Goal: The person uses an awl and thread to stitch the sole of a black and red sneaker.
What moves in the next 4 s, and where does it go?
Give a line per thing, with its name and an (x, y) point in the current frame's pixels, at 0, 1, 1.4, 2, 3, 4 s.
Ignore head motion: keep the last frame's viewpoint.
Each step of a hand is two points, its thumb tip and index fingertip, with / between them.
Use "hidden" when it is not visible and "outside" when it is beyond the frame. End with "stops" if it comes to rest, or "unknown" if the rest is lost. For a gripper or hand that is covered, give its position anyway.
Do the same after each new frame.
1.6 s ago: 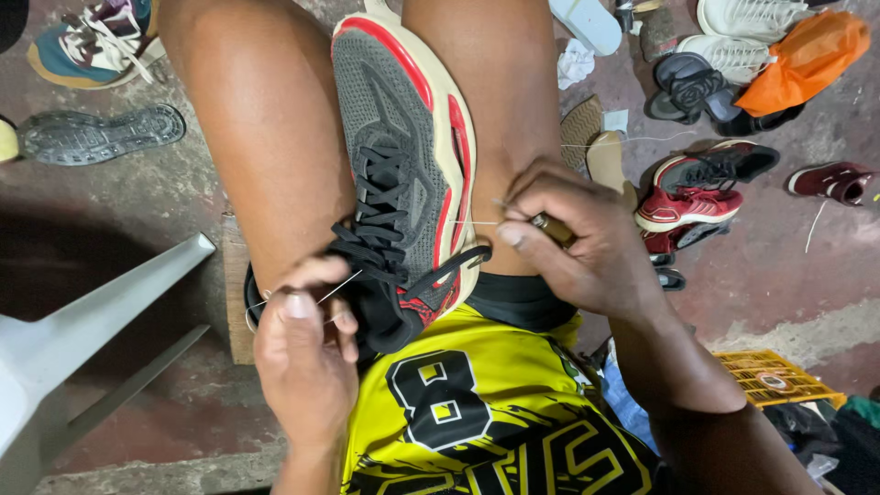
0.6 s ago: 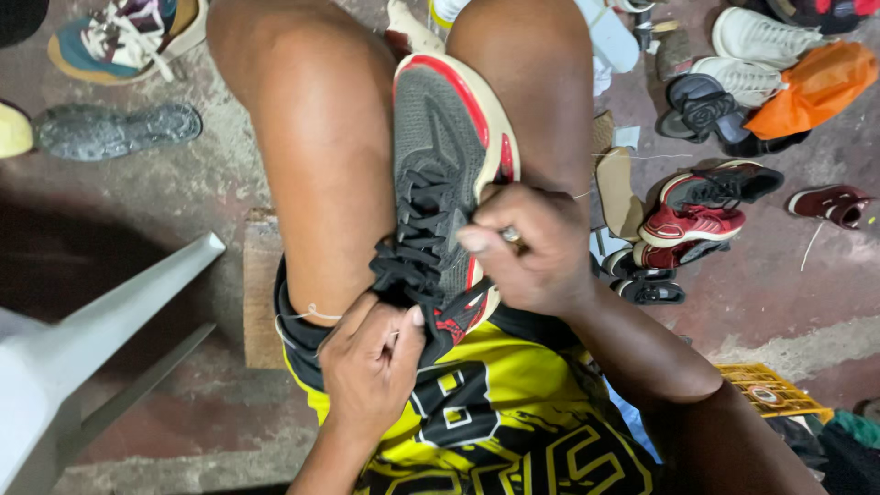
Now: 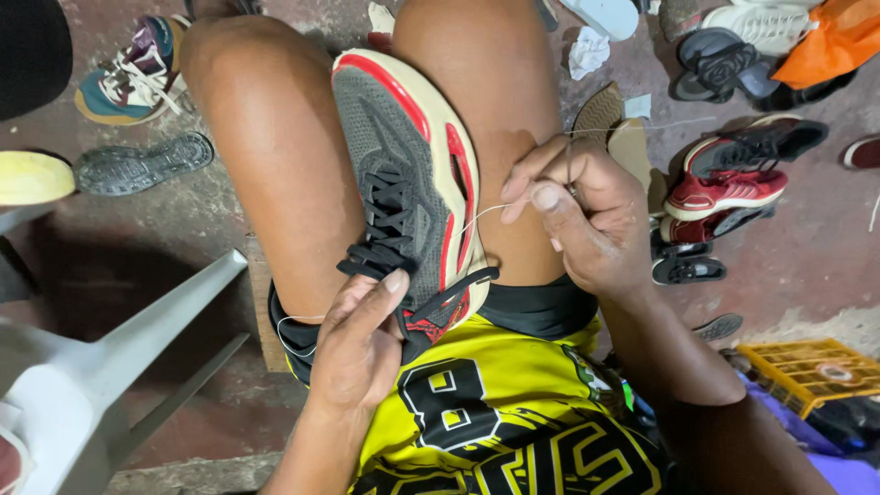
black and red sneaker: (408, 199) (404, 192) (403, 195) (402, 186) (400, 199) (448, 280)
stitching awl: (572, 190) (562, 214) (559, 209) (546, 210) (562, 215) hidden
white thread: (488, 210) (479, 212) (482, 211) (470, 216) (473, 227) (586, 197)
left hand: (396, 274)/(413, 247) (395, 272)/(402, 222) (403, 271)/(398, 227) (416, 271)/(420, 227) (438, 299)/(431, 282) (424, 377)/(456, 325)
right hand: (546, 187)/(539, 199) (510, 216)/(549, 223) (504, 211)/(546, 219) (481, 217)/(539, 222) (504, 224)/(559, 233) (495, 253)/(462, 233)

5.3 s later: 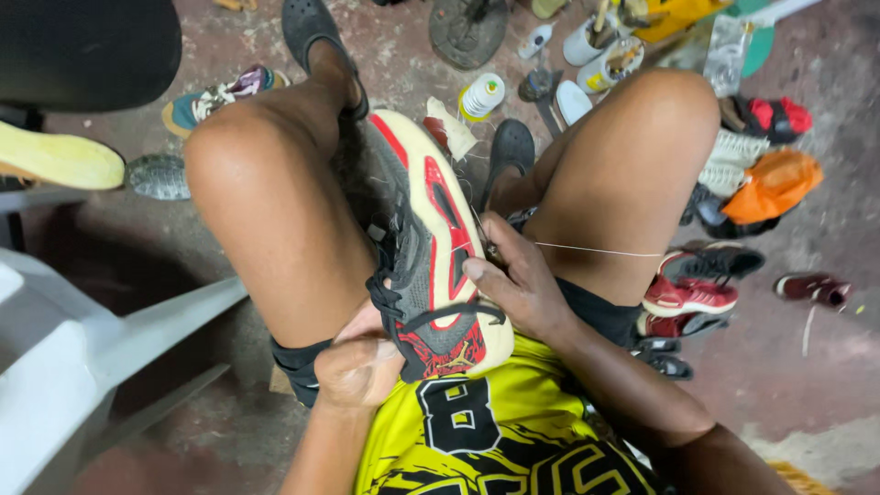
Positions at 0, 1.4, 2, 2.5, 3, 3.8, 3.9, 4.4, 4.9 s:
black and red sneaker: (433, 254) (452, 252) (432, 259) (439, 260) (448, 274) (447, 254) (443, 246) (440, 243) (437, 236)
stitching awl: (492, 253) hidden (481, 245) (511, 258) (541, 270) (516, 259) (508, 248) (500, 244) (493, 246)
white thread: (584, 249) (602, 300) (591, 291) (574, 276) (501, 295) (564, 230) (559, 223) stops
left hand: (377, 351)/(425, 286) (440, 322)/(442, 310) (403, 303)/(413, 278) (428, 326)/(444, 286) (423, 330)/(441, 290) (446, 282)/(459, 282) (450, 282)/(465, 286) (460, 286)/(465, 268) (464, 278)/(469, 262)
right hand: (465, 270)/(463, 253) (494, 261)/(463, 238) (467, 278)/(473, 269) (469, 255)/(456, 234) (537, 291)/(547, 306) (531, 269)/(513, 242) (524, 266)/(502, 236) (518, 262)/(491, 229) (524, 261)/(487, 230)

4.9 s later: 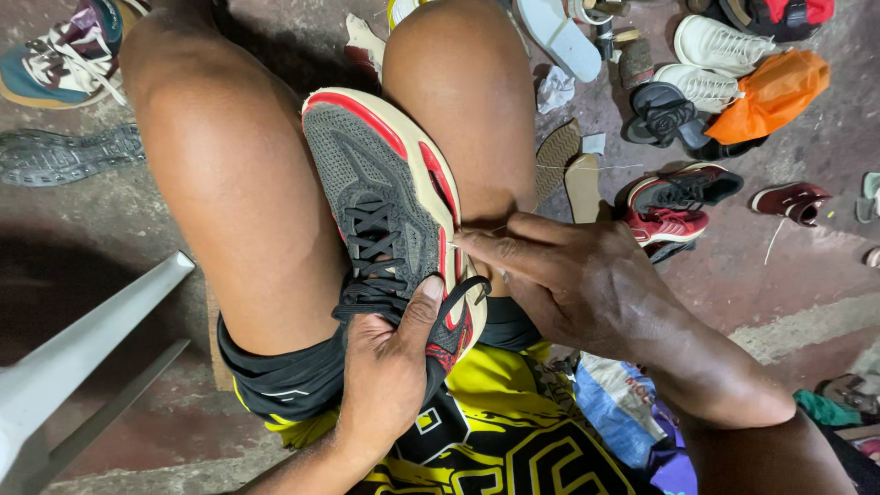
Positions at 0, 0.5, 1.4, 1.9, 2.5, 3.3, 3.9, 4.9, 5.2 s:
black and red sneaker: (396, 227) (391, 222) (406, 216) (400, 211) (402, 211) (398, 205) (398, 202) (406, 205) (408, 206)
stitching awl: (470, 250) (472, 246) hidden hidden hidden hidden hidden (484, 248) (490, 246)
left hand: (434, 285)/(439, 257) (445, 285)/(438, 265) (461, 293)/(455, 273) (451, 287)/(445, 266) (452, 289)/(434, 272) (449, 288)/(435, 270) (448, 284)/(437, 271) (451, 292)/(447, 280) (442, 323)/(446, 295)
right hand: (510, 269)/(463, 232) (534, 301)/(484, 230) (521, 294)/(501, 264) (512, 273)/(503, 260) (513, 250)/(501, 250) (508, 243)/(495, 242) (497, 249)/(501, 244) (504, 249)/(490, 242) (495, 252)/(486, 239)

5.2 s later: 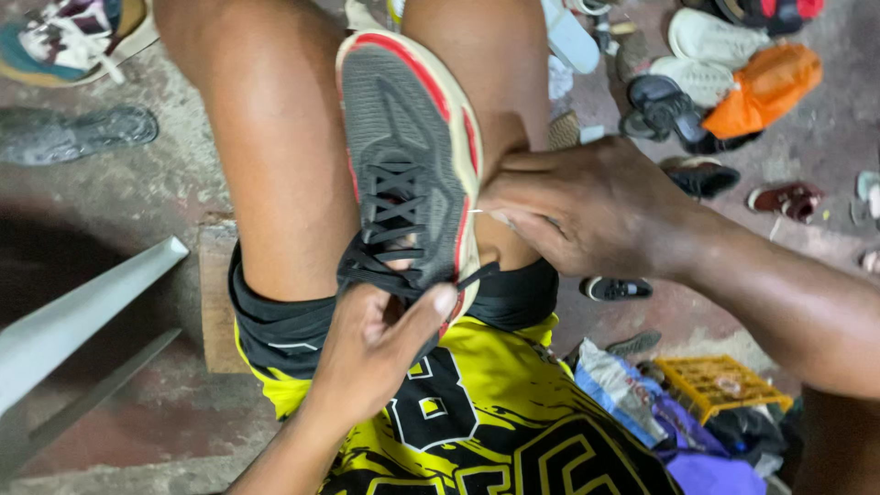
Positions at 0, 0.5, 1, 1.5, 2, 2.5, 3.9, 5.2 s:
black and red sneaker: (411, 179) (414, 198) (414, 198) (405, 185) (398, 190) (394, 189) (402, 186) (401, 182)
stitching awl: (495, 213) (507, 203) (499, 198) (538, 200) (534, 196) (519, 199) (538, 195) hidden
white thread: hidden (342, 333) (382, 306) (394, 299) (646, 155) (649, 148) hidden hidden
left hand: (447, 294)/(449, 268) (244, 376)/(249, 373) (350, 350)/(340, 341) (379, 305)/(396, 313) (384, 279)/(392, 307) (373, 269)/(397, 267) (390, 266)/(416, 236) (397, 247)/(413, 213)
right hand: (500, 219)/(490, 206) (513, 210)/(502, 199) (515, 204)/(502, 189) (501, 207)/(493, 195) (499, 209)/(488, 197) (508, 209)/(479, 199) (508, 214)/(484, 207) (487, 229)/(486, 205)

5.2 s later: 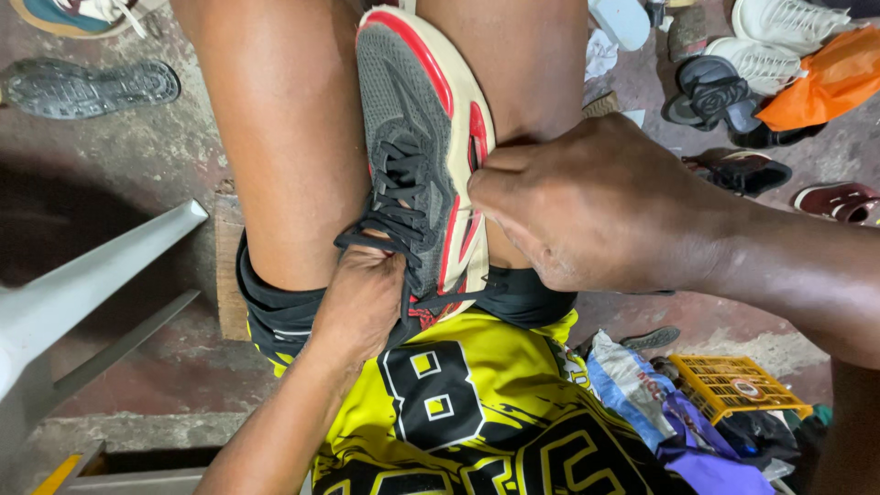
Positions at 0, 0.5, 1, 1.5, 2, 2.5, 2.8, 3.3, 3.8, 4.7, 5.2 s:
black and red sneaker: (425, 168) (435, 159) (422, 173) (419, 173) (430, 178) (448, 181) (441, 183) (435, 192) (449, 169) (455, 188) (436, 179)
stitching awl: hidden (506, 208) (485, 211) (499, 207) (515, 216) (525, 240) (508, 226) (588, 244) (574, 253) (549, 239) (562, 241)
white thread: hidden (657, 147) (657, 145) (647, 147) (647, 142) (647, 142) (561, 199) (513, 231) (536, 237) (501, 240) (498, 247)
left hand: (416, 237)/(435, 202) (409, 268)/(403, 289) (410, 268)/(430, 281) (411, 263)/(428, 285) (355, 266)/(336, 242) (493, 202)/(445, 103) (482, 200)/(441, 100) (462, 203)/(427, 103) (506, 268)/(519, 218) (459, 224)/(453, 205) (512, 281)/(500, 158)
right hand: (511, 230)/(511, 203) (553, 218)/(522, 191) (518, 233)/(511, 207) (497, 229)/(538, 208) (538, 241)/(557, 219) (537, 241)/(520, 266) (567, 251)/(540, 217) (637, 268)/(603, 260) (610, 278)/(577, 262) (516, 261)/(518, 225) (501, 267)/(507, 247)

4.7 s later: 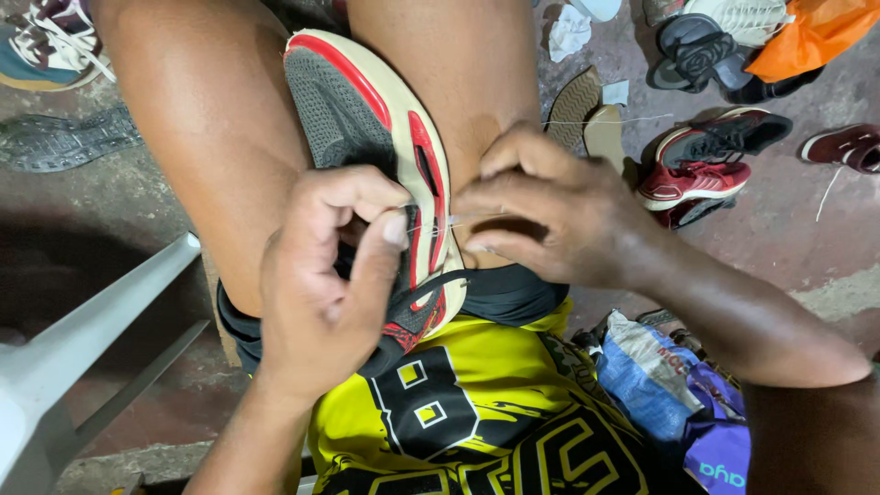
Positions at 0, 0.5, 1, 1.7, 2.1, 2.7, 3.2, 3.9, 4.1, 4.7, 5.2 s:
black and red sneaker: (385, 179) (375, 174) (377, 174) (376, 183) (385, 200) (375, 201) (393, 181) (391, 186) (388, 191) (382, 187) (391, 181)
stitching awl: (502, 220) (512, 220) (842, 46) (488, 248) (554, 193) (495, 229) (485, 204) (483, 202) (484, 205) (479, 208) (531, 233)
white thread: (433, 224) (432, 231) (516, 183) (446, 256) (458, 226) (431, 218) (297, 344) (300, 330) (295, 328) (438, 206) (474, 222)
left hand: (395, 214)/(386, 196) (469, 266)/(424, 143) (486, 276)/(402, 124) (486, 267)/(404, 128) (230, 328)/(233, 316) (325, 324)/(317, 339) (241, 376)/(242, 420) (370, 346)/(368, 287) (379, 331)/(356, 276) (377, 288)/(363, 301) (351, 273)/(334, 323)
right hand: (474, 245)/(468, 209) (455, 253)/(459, 233) (751, 63)/(758, 48) (514, 236)/(501, 200) (553, 216)/(527, 154) (445, 264)/(451, 175) (426, 226)/(452, 150) (423, 227)/(448, 150) (427, 232)/(450, 151) (423, 232)/(442, 153) (480, 261)/(486, 137)

